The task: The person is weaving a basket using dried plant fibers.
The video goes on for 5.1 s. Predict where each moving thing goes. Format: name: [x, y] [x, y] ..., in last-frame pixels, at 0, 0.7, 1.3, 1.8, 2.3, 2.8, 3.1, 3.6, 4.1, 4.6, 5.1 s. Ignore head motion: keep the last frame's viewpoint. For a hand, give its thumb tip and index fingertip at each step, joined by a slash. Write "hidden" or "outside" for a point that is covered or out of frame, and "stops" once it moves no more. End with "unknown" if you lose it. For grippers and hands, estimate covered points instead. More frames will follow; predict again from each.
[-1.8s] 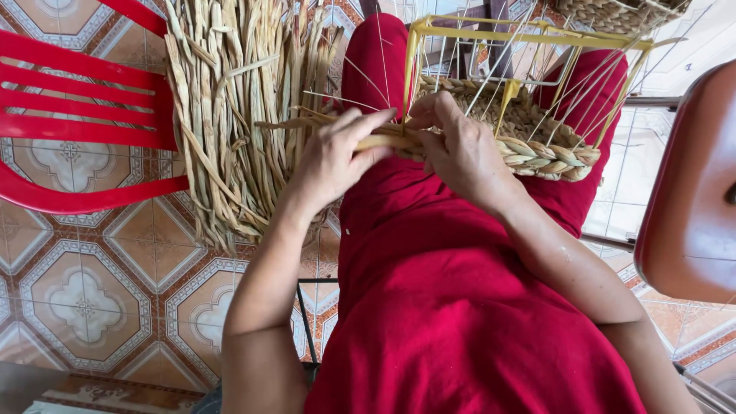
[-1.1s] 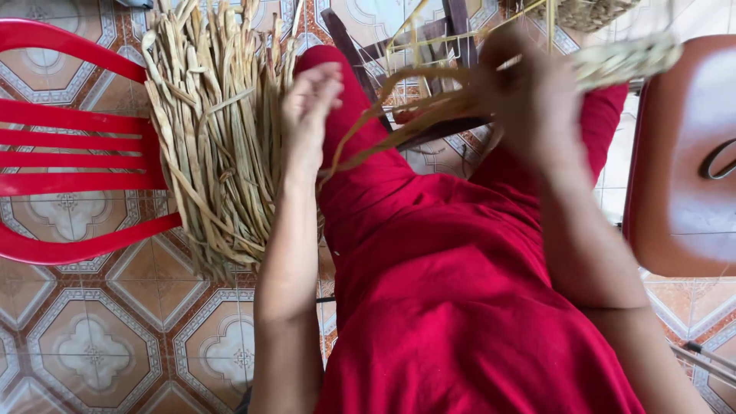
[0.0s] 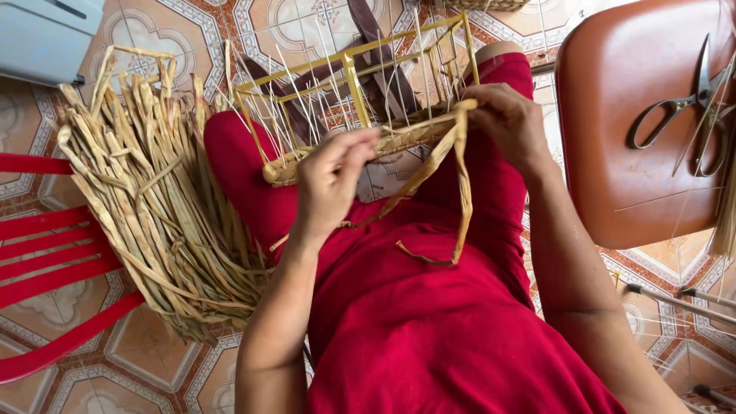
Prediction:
left hand: [364, 145]/[375, 135] [483, 117]/[474, 99] [461, 117]/[443, 75] [432, 120]/[420, 129] [454, 120]/[442, 122] [391, 165]/[375, 164] [357, 163]/[343, 157] [463, 137]/[442, 129] [432, 114]/[420, 115] [429, 109]/[417, 122] [442, 106]/[437, 114]
right hand: [474, 108]/[470, 89] [490, 101]/[483, 94] [471, 108]/[460, 100] [460, 116]/[458, 106] [459, 113]/[461, 105] [461, 100]/[471, 96] [464, 94]/[472, 88] [461, 96]/[464, 90] [452, 116]/[452, 103] [452, 119]/[457, 105] [458, 100]/[461, 95]

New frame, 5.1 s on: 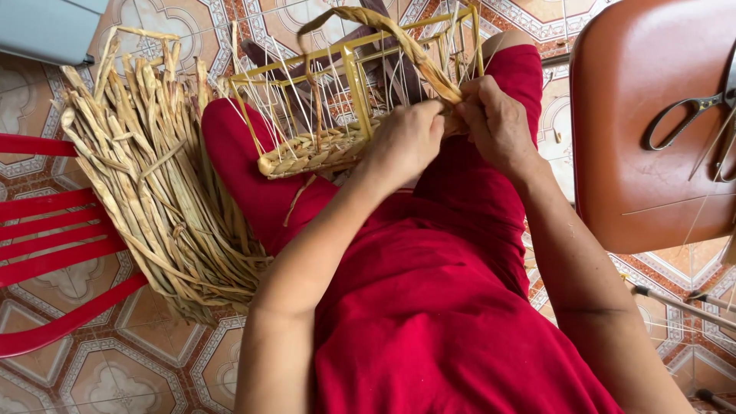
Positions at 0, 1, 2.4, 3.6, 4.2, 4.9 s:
left hand: [444, 107]/[439, 115] [419, 120]/[410, 119] [427, 53]/[437, 62] [405, 158]/[405, 125] [269, 182]/[258, 174] [407, 85]/[406, 90]
right hand: [462, 102]/[465, 97] [457, 105]/[457, 101] [457, 94]/[453, 92] [455, 99]/[453, 90] [417, 131]/[411, 117] [432, 108]/[427, 102]

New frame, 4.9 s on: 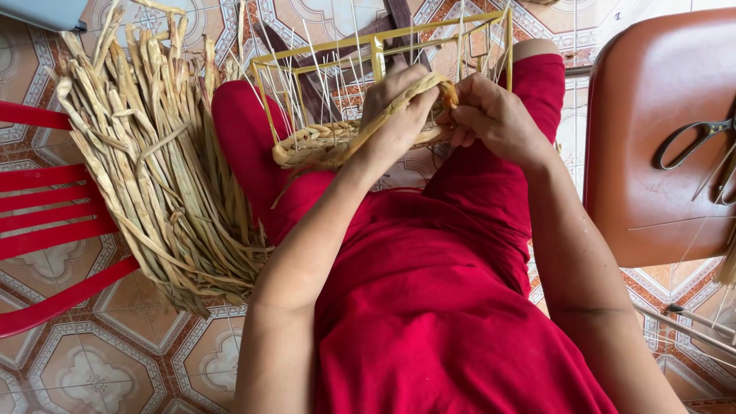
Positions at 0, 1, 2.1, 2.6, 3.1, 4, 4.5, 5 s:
partly woven basket with yellow wire frame: [377, 86] [386, 87] [386, 89] [387, 83] [386, 89] [389, 87] [393, 92] [395, 88]
left hand: [433, 83]/[431, 88] [416, 131]/[412, 125] [415, 119]/[415, 121] [422, 88]/[434, 87] [388, 148]/[371, 143] [367, 137]/[356, 140] [405, 140]/[402, 117] [380, 100]/[388, 104]
right hand: [456, 108]/[452, 102] [443, 113]/[449, 107] [426, 117]/[427, 111] [428, 105]/[432, 101] [419, 110]/[421, 106] [406, 134]/[403, 117] [419, 113]/[428, 94] [406, 116]/[403, 115]

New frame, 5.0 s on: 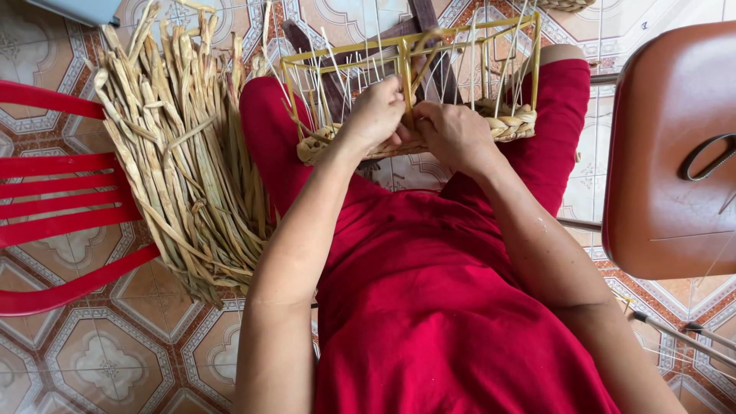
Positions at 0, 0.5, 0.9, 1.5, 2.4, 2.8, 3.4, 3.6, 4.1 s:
long dried fiber strand: hidden hidden hidden hidden hidden hidden hidden [207, 155] [143, 140]
left hand: [396, 100]/[403, 106] [357, 132]/[376, 130] [329, 179]/[329, 190] [383, 129]/[375, 119] [403, 144]/[391, 111] [365, 160]/[354, 163] [224, 163]/[209, 158] [221, 161]/[218, 165] [141, 141]/[151, 136]
right hand: [421, 118]/[419, 116] [440, 113]/[437, 81] [469, 111]/[460, 100] [400, 138]/[394, 114] [405, 127]/[401, 122] [400, 127]/[407, 120] [445, 120]/[437, 113] [449, 121]/[441, 117] [445, 124]/[436, 119]

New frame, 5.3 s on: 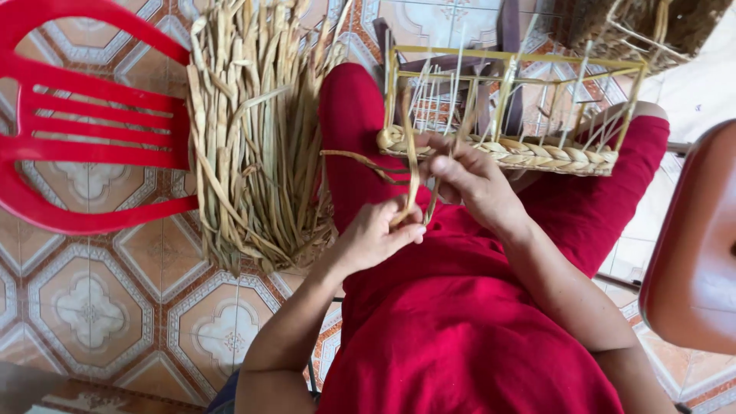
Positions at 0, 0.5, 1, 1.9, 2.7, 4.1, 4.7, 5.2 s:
long dried fiber strand: [412, 184] [435, 178] [444, 169] [430, 179] [391, 186] [376, 173] [358, 171] [404, 185]
left hand: [421, 228]/[418, 221] [434, 164]/[438, 150] [438, 147]/[429, 145] [466, 165]/[458, 145] [469, 140]/[466, 134] [453, 154]/[459, 144] [447, 141]/[443, 144] [446, 95]/[450, 56]
right hand: [438, 160]/[416, 144] [420, 193]/[419, 203] [423, 184]/[413, 190] [474, 149]/[473, 145] [493, 150]/[499, 151] [518, 112]/[516, 116] [468, 136]/[474, 127] [464, 127]/[460, 120]

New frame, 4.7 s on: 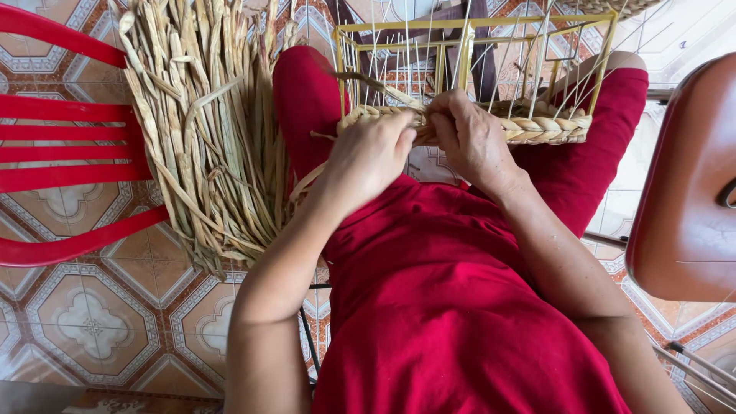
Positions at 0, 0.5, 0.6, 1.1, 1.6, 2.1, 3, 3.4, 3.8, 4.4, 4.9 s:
long dried fiber strand: [322, 170] [375, 177] [386, 172] [329, 185] [329, 132] [322, 105] [338, 86] [312, 172] [336, 158] [309, 152] [325, 160]
left hand: [412, 126]/[409, 129] [399, 81]/[401, 33] [399, 117]/[364, 50] [404, 145]/[396, 123] [353, 128]/[345, 121] [388, 130]/[383, 112] [391, 73]/[392, 78] [400, 125]/[357, 56] [356, 153]/[342, 153] [375, 147]/[372, 130] [377, 191]/[357, 191]
right hand: [435, 117]/[441, 107] [431, 107]/[426, 100] [423, 115]/[419, 111] [427, 110]/[431, 95] [403, 131]/[406, 117] [413, 119]/[420, 107] [425, 107]/[422, 102] [404, 117]/[402, 112] [403, 110]/[407, 107] [425, 87]/[429, 82] [404, 132]/[392, 110]

